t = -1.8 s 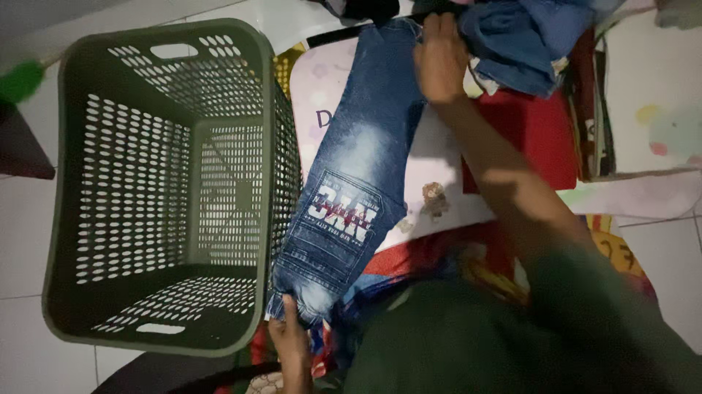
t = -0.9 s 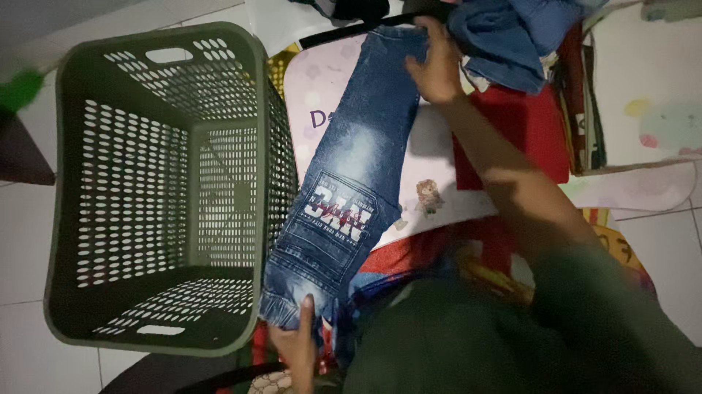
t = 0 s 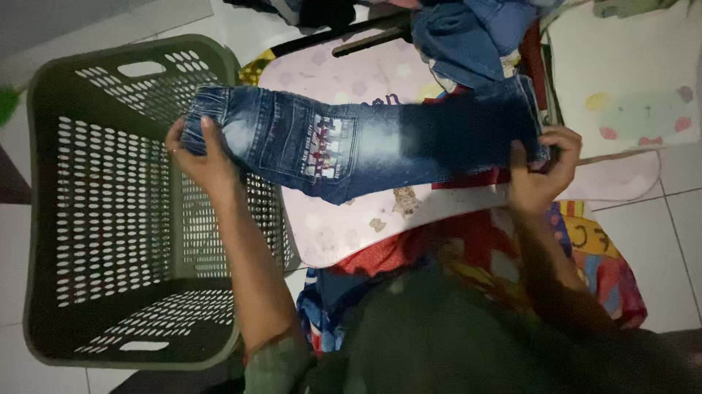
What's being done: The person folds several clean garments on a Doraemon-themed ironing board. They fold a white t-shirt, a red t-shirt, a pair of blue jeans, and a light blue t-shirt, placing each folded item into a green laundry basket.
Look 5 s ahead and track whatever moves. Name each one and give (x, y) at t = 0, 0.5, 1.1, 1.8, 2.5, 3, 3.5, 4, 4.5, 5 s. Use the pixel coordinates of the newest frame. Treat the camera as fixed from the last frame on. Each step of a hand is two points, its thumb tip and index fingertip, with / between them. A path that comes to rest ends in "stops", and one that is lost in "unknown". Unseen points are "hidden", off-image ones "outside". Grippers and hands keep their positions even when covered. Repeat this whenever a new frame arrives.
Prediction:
blue jeans with NYC print: (367, 144) (370, 141) (334, 145) (326, 145) (338, 155) (367, 181) (343, 176) (338, 174) (351, 165) (485, 148)
left hand: (208, 118)/(185, 116) (451, 191)/(419, 129) (429, 216)/(418, 199) (401, 200)/(364, 142) (380, 223)/(369, 167) (370, 231)/(385, 196) (323, 201)/(327, 198) (315, 191)/(297, 183) (330, 176)/(327, 166) (444, 143)/(447, 139)
right hand: (515, 142)/(542, 141) (509, 148)/(541, 115) (386, 169)/(376, 149) (384, 150)/(400, 99) (402, 139)/(393, 125) (447, 170)/(437, 127) (386, 185)/(389, 151) (360, 157)/(382, 144) (382, 152)/(390, 134) (531, 138)/(554, 105)

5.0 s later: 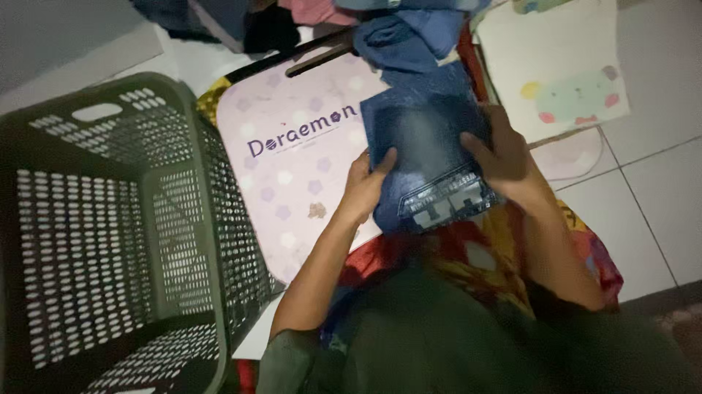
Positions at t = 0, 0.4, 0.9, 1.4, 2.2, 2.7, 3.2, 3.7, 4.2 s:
blue jeans with NYC print: (430, 151) (432, 97) (428, 88) (430, 118) (438, 117) (433, 121) stops
crumpled blue denim garment: (397, 44) (397, 44) (397, 44) (397, 44) (399, 19) (379, 8) (389, 26) (392, 43) (392, 43)
left hand: (392, 152)/(396, 148) (397, 88)/(399, 93) (393, 78)/(397, 84) (406, 109)/(403, 112) (419, 42)/(394, 31) (384, 19)/(389, 27) (392, 41)/(376, 32) (433, 126)/(401, 81) (447, 147)/(404, 97)
right hand: (467, 136)/(482, 104) (471, 83)/(478, 36) (464, 66)/(462, 24) (440, 92)/(448, 63) (411, 115)/(426, 61) (411, 113)/(425, 65) (409, 113)/(425, 73) (424, 118)/(437, 83) (433, 120)/(441, 83)

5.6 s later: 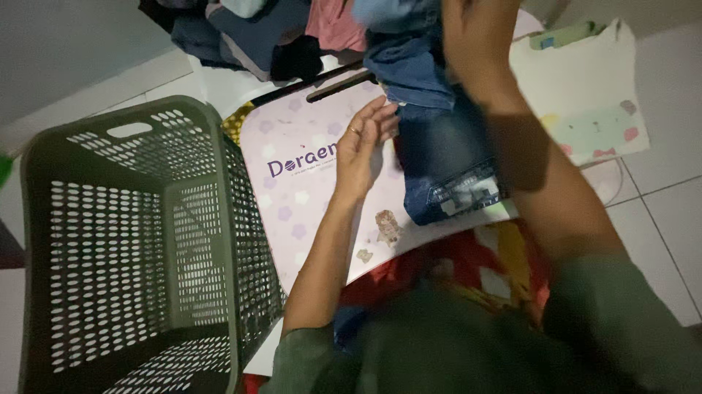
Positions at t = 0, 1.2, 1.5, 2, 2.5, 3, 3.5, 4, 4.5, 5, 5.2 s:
light blue dinosaur-print pants: (400, 13) (322, 165) (323, 164) (324, 165) (317, 182) (326, 197) (318, 195) (318, 195) (318, 197) (316, 197) (312, 202)
left hand: (367, 121)/(382, 97) (270, 188)/(256, 172) (276, 190)/(265, 180) (315, 197)/(307, 182) (263, 230)/(279, 211) (280, 179)/(267, 170) (259, 165)/(242, 158) (315, 179)/(264, 149) (301, 183)/(261, 159) (298, 203)/(260, 180) (299, 226)/(281, 197)
right hand: outside/(457, 6) (366, 140)/(362, 115) (322, 178)/(315, 153) (320, 171)/(312, 153) (378, 233)/(363, 225) (356, 121)/(342, 108) (330, 118)/(323, 93) (312, 151)/(313, 107) (334, 170)/(327, 123) (345, 168)/(335, 128) (359, 204)/(363, 194)

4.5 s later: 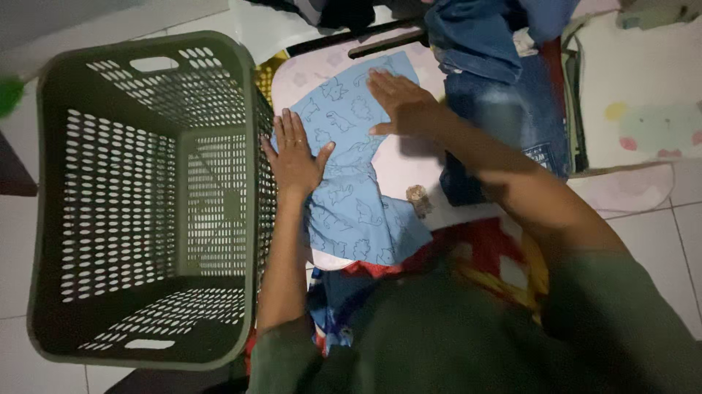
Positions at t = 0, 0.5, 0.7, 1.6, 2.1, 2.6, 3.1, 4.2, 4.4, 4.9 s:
light blue dinosaur-print pants: (349, 162) (347, 163) (344, 167) (343, 161) (342, 159) (339, 161) (342, 163) (321, 154) (325, 154) (335, 142)
left hand: (333, 145)/(292, 114) (328, 166)/(290, 136) (328, 191)/(312, 157) (337, 194)/(304, 156) (359, 205)/(316, 158) (312, 247)/(312, 220) (285, 229)/(287, 221) (287, 198)/(257, 181) (285, 194)/(258, 174) (309, 178)/(285, 154)
right hand: (371, 135)/(370, 81) (382, 134)/(377, 88) (394, 175)/(398, 165) (419, 171)/(423, 150) (382, 231)/(384, 174) (417, 229)/(400, 207) (418, 234)/(410, 228) (337, 94)/(343, 83) (349, 95)/(351, 80) (367, 95)/(372, 76)

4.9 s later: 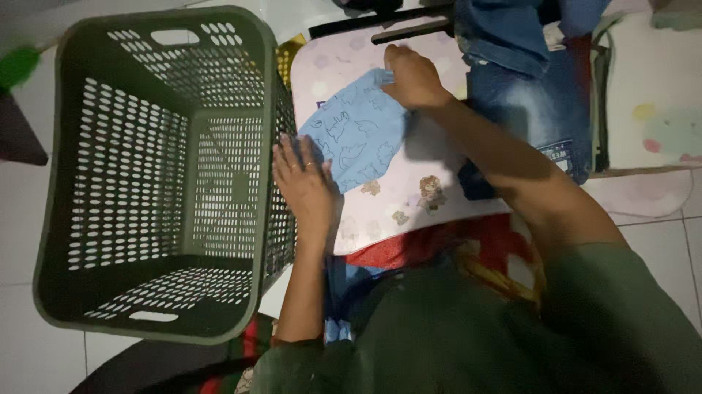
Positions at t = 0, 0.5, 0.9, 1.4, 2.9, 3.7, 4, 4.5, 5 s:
light blue dinosaur-print pants: (351, 129) (356, 129) (353, 127) (355, 125) (385, 168) (360, 159) (362, 159) (360, 162) (368, 160)
left hand: (324, 163)/(301, 137) (329, 118)/(317, 106) (319, 109)/(316, 102) (371, 143)/(321, 107) (383, 212)/(394, 192) (326, 178)/(316, 164) (347, 168)/(335, 146) (362, 173)/(323, 136) (344, 164)/(326, 156)
right hand: (385, 84)/(392, 65) (384, 86)/(385, 70) (381, 69)/(377, 56) (367, 118)/(370, 68) (410, 185)/(413, 155) (390, 155)/(401, 150) (373, 161)/(377, 129) (356, 175)/(361, 125) (370, 159)/(381, 124)

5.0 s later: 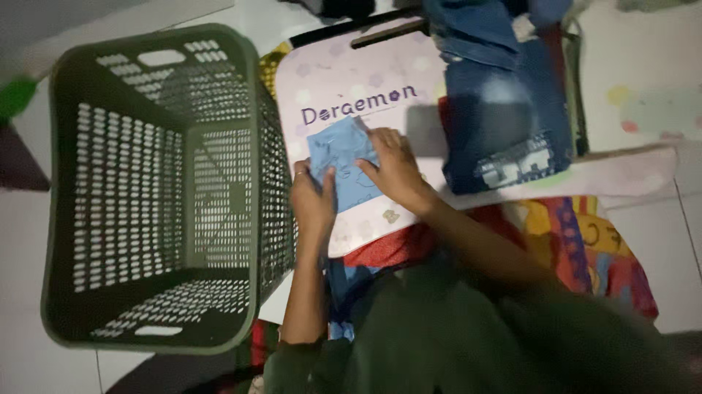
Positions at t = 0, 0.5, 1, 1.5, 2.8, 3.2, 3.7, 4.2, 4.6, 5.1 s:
light blue dinosaur-print pants: (346, 164) (447, 127) (540, 126) (530, 103) (528, 117) stops
small blue denim shorts: hidden hidden hidden hidden outside outside (421, 49) (361, 136) (371, 142) (377, 140)
left hand: (331, 170)/(313, 163) (408, 135)/(376, 101) (494, 128)/(465, 91) (483, 98)/(469, 55) (476, 61)/(477, 22) (446, 3)/outside (353, 37)/(400, 14) (278, 121)/(325, 118) (335, 146)/(336, 128) (370, 140)/(358, 130)
right hand: (356, 163)/(365, 128) (470, 102)/(487, 82) (563, 108)/(593, 83) (533, 77)/(575, 35) outside outside (426, 128)/(408, 125) (379, 197)/(359, 193) (366, 171)/(361, 148) (380, 150)/(374, 137)

